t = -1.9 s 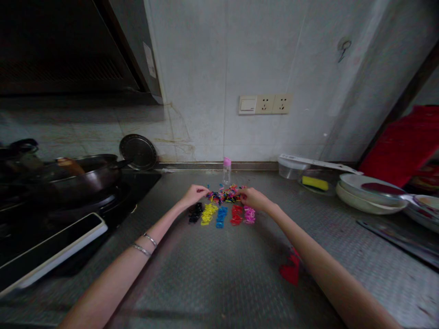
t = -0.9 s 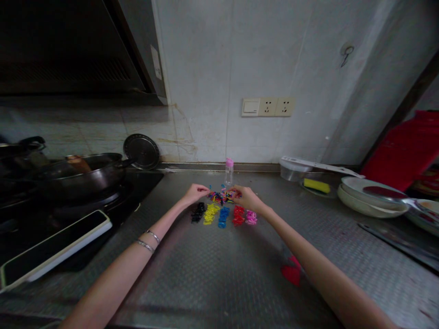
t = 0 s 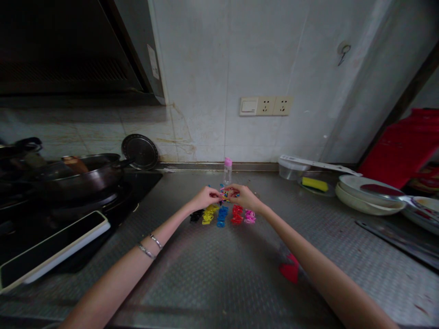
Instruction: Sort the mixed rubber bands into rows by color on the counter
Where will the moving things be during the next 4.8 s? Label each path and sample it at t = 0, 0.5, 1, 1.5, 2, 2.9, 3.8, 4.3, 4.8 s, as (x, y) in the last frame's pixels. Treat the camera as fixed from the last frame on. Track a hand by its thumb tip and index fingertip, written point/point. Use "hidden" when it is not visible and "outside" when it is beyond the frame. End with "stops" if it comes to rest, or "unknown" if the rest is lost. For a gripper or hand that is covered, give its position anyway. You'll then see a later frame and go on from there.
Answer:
small red rubber band: (224, 196) (212, 191) (207, 189) (233, 205) (234, 207) hidden hidden hidden hidden
small red rubber band: hidden hidden hidden hidden hidden (240, 193) (237, 204) hidden hidden
left hand: (222, 200)/(224, 200) (212, 193)/(214, 194) (209, 190)/(209, 190) (232, 205)/(233, 207) (232, 207)/(234, 207) (209, 182)/(211, 184) (207, 183)/(209, 184) (203, 185)/(204, 187) (209, 187)/(208, 187)
right hand: (230, 199)/(223, 191) (225, 200)/(218, 193) (222, 201)/(212, 198) (250, 198)/(244, 194) (253, 197)/(248, 195) (242, 194)/(241, 195) (241, 206)/(237, 207) (244, 200)/(242, 203) (245, 198)/(242, 200)

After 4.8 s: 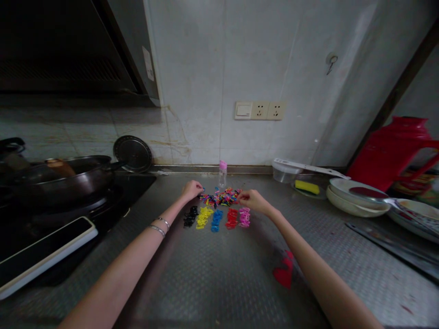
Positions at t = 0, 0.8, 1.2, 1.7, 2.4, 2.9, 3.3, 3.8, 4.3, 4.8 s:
small blue rubber band: (203, 189) (203, 190) (212, 201) (217, 218) hidden hidden hidden hidden hidden hidden
small blue rubber band: hidden hidden hidden hidden (240, 195) (235, 199) (217, 215) hidden hidden hidden
left hand: (204, 190)/(203, 190) (203, 190)/(204, 191) (212, 202)/(213, 204) (215, 219)/(218, 219) (200, 196)/(200, 195) (192, 192)/(193, 193) (193, 193)/(193, 194) (194, 197)/(194, 196) (202, 198)/(203, 199) (201, 200)/(203, 202)
right hand: (240, 202)/(237, 203) (243, 202)/(239, 204) (246, 202)/(245, 205) (243, 200)/(241, 199) (242, 201)/(242, 201) (236, 200)/(234, 202) (222, 217)/(220, 219) (220, 217)/(225, 218) (234, 204)/(238, 207) (241, 203)/(246, 206)

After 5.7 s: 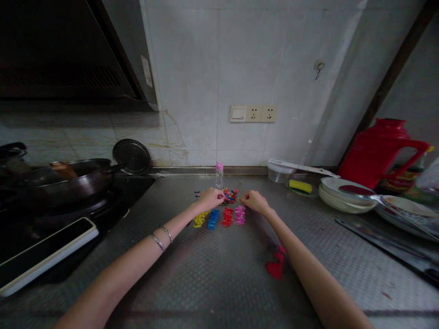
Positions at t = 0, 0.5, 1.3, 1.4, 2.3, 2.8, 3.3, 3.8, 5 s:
small pink rubber band: (224, 196) (239, 213) hidden hidden hidden hidden hidden hidden hidden
small yellow rubber band: hidden hidden hidden hidden (212, 202) (202, 211) hidden hidden hidden
small black rubber band: hidden hidden hidden hidden (197, 193) (197, 193) (197, 193) (197, 192) (188, 204)
left hand: (223, 198)/(224, 199) (239, 213)/(240, 213) (191, 191)/(192, 193) (190, 191)/(192, 193) (189, 189)/(190, 194) (188, 191)/(191, 194) (193, 193)/(194, 193) (195, 192)/(196, 193) (187, 202)/(189, 204)
right hand: (242, 200)/(245, 204) (245, 196)/(243, 195) (241, 199)/(239, 199) (241, 199)/(239, 199) (212, 211)/(211, 211) (201, 225)/(200, 220) (230, 200)/(231, 204) (232, 202)/(233, 206) (221, 198)/(220, 196)

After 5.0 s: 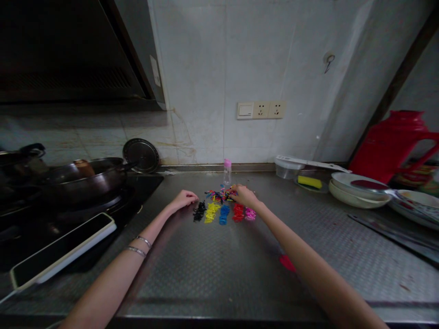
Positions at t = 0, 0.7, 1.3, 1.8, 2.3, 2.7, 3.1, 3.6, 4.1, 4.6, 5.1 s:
small black rubber band: hidden (228, 190) (204, 204) hidden hidden hidden hidden hidden hidden hidden hidden
small black rubber band: hidden hidden hidden hidden (206, 192) (203, 194) (203, 201) hidden hidden hidden hidden
left hand: (197, 199)/(199, 200) (197, 198)/(199, 200) (195, 198)/(198, 199) (200, 192)/(202, 192) (205, 192)/(207, 193) (202, 193)/(203, 194) (201, 201)/(202, 202) (193, 195)/(195, 193) (193, 195)/(195, 193) (193, 195)/(195, 193) (199, 195)/(201, 194)
right hand: (230, 194)/(228, 192) (230, 190)/(229, 191) (208, 205)/(204, 203) (246, 196)/(242, 193) (246, 199)/(241, 198) (249, 199)/(243, 197) (251, 199)/(246, 196) (241, 200)/(239, 199) (238, 197)/(238, 198) (244, 202)/(242, 202) (245, 203)/(243, 203)

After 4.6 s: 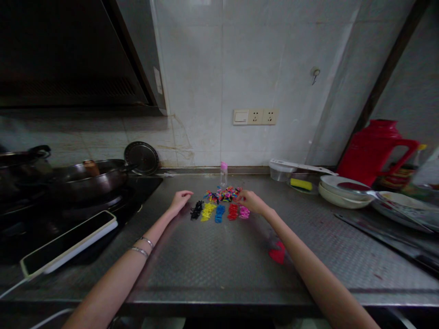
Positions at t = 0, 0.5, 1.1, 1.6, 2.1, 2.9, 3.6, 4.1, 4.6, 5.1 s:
small blue rubber band: hidden hidden (204, 197) (202, 193) (219, 212) hidden hidden hidden hidden hidden
left hand: (191, 195)/(193, 194) (196, 195)/(198, 195) (203, 198)/(203, 199) (201, 194)/(203, 195) (219, 212)/(220, 213) (189, 198)/(192, 196) (188, 198)/(190, 195) (188, 198)/(192, 195) (211, 191)/(213, 191) (221, 190)/(217, 193)

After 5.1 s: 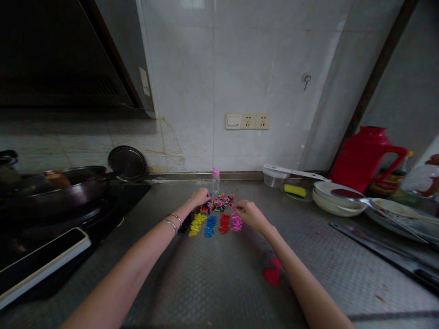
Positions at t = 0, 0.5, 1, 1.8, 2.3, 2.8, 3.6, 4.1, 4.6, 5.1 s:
small pink rubber band: hidden hidden (212, 197) (225, 200) (234, 210) hidden hidden hidden hidden hidden
left hand: (212, 198)/(208, 201) (211, 198)/(210, 200) (212, 198)/(212, 200) (223, 202)/(224, 204) (233, 212)/(236, 213) (206, 198)/(207, 199) (187, 196)/(187, 199) stops
right hand: (237, 210)/(233, 210) (237, 210)/(234, 211) (238, 210)/(234, 210) (245, 209)/(240, 209) (245, 210)/(241, 202) (239, 210)/(236, 201) (240, 201)/(238, 198) (233, 197)/(232, 196) (241, 197)/(237, 197) (238, 198)/(238, 199)

